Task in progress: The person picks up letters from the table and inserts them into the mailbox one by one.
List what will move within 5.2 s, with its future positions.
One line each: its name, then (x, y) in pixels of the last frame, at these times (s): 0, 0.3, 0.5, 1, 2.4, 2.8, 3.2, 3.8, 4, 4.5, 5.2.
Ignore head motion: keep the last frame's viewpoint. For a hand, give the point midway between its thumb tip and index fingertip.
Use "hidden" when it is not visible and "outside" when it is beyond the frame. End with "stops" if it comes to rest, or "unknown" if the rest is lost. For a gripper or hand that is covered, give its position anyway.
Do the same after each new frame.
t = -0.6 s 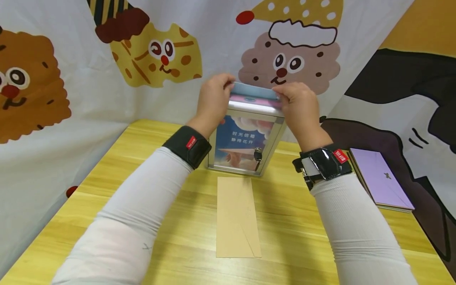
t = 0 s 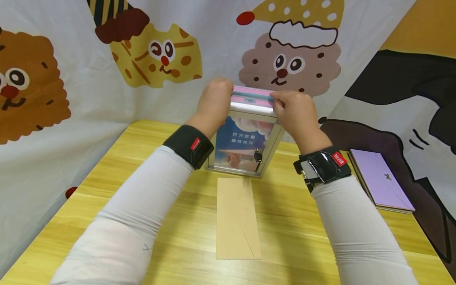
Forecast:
tan paper envelope: (237, 217) (237, 217) (237, 217) (237, 217) (236, 217) (239, 216) (240, 216) (237, 216) (236, 212) (235, 203) (254, 168)
left hand: (232, 98) (230, 102) (232, 100) (231, 134) (226, 191) (224, 186) (224, 184) (220, 178) (219, 172) (221, 165) (231, 174)
right hand: (277, 94) (277, 94) (278, 94) (295, 128) (275, 203) (275, 204) (275, 204) (267, 204) (262, 206) (260, 215) (278, 188)

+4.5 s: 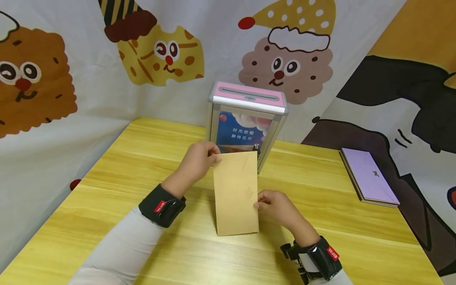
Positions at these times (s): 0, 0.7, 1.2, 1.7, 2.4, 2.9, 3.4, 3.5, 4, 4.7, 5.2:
tan paper envelope: (236, 193) (254, 159) (256, 126) (266, 87) (263, 74) (263, 78) (257, 79) (257, 80) (259, 84) (256, 89) (255, 91)
left hand: (222, 158) (232, 166) (234, 124) (239, 84) (237, 81) (237, 88) (239, 79) (240, 76) (242, 77) (243, 83) (239, 90)
right hand: (258, 206) (275, 179) (284, 127) (290, 86) (282, 86) (283, 86) (279, 91) (279, 92) (283, 86) (280, 87) (277, 93)

